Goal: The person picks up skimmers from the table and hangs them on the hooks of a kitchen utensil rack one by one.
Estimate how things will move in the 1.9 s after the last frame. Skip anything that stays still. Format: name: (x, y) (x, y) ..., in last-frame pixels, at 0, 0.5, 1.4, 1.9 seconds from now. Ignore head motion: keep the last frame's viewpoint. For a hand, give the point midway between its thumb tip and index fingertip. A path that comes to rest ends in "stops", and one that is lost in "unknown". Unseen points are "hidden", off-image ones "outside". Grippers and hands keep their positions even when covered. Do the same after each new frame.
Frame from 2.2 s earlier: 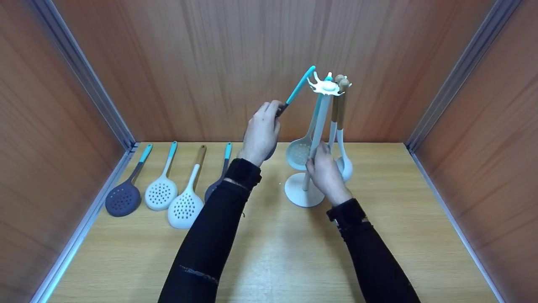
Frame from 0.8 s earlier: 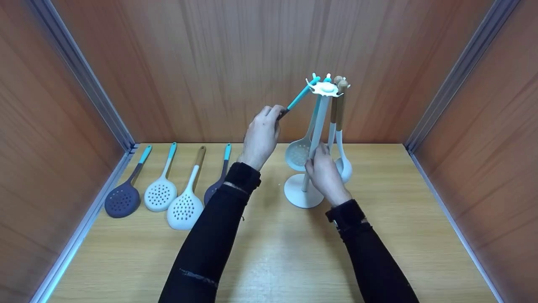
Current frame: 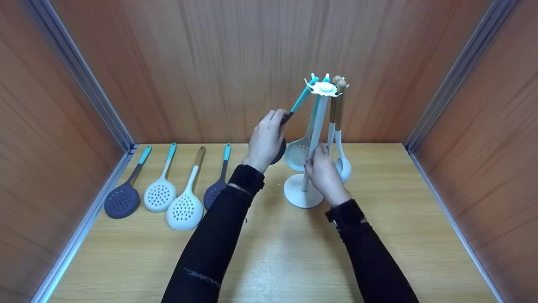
left hand: (281, 120) (286, 123) (287, 128) (284, 131)

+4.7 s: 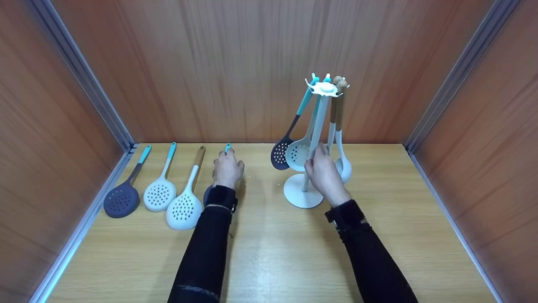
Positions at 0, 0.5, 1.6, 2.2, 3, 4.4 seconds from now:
dark slotted skimmer with turquoise handle: (221, 176) (221, 176) (222, 175) (222, 175) (225, 171) (230, 162)
left hand: (233, 157) (230, 161) (227, 166) (227, 167) (230, 166) (230, 161)

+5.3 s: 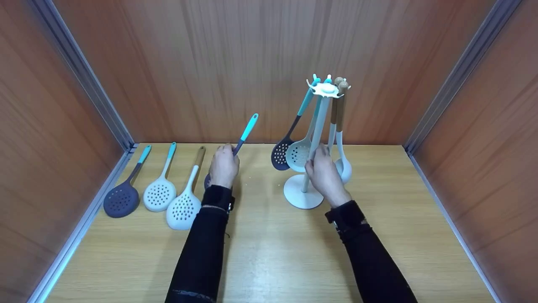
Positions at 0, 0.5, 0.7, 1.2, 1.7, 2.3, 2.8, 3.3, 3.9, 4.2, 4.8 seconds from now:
dark slotted skimmer with turquoise handle: (233, 156) (235, 152) (234, 150) (235, 148) (236, 145) (238, 140) (241, 136) (244, 132) (250, 128) (252, 125) (257, 122)
left hand: (230, 153) (231, 150) (231, 149) (231, 147) (233, 146) (236, 141) (238, 137) (242, 133) (248, 127) (251, 125) (255, 122)

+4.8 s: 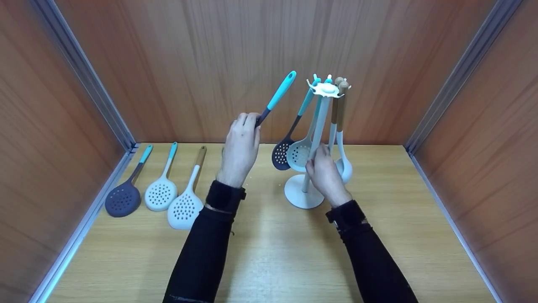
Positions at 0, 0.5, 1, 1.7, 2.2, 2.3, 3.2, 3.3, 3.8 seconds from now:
dark slotted skimmer with turquoise handle: (258, 122) (262, 121) (266, 121) (269, 123) (268, 125) (268, 124) (269, 127) stops
left hand: (256, 122) (260, 122) (263, 122) (266, 124) (266, 125) (266, 125) (267, 126) stops

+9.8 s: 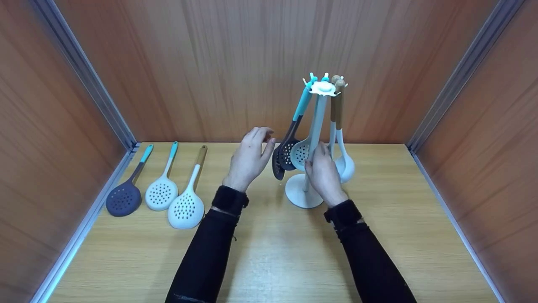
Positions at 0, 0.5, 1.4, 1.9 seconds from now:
left hand: (270, 136) (252, 137) (231, 144) (219, 150)

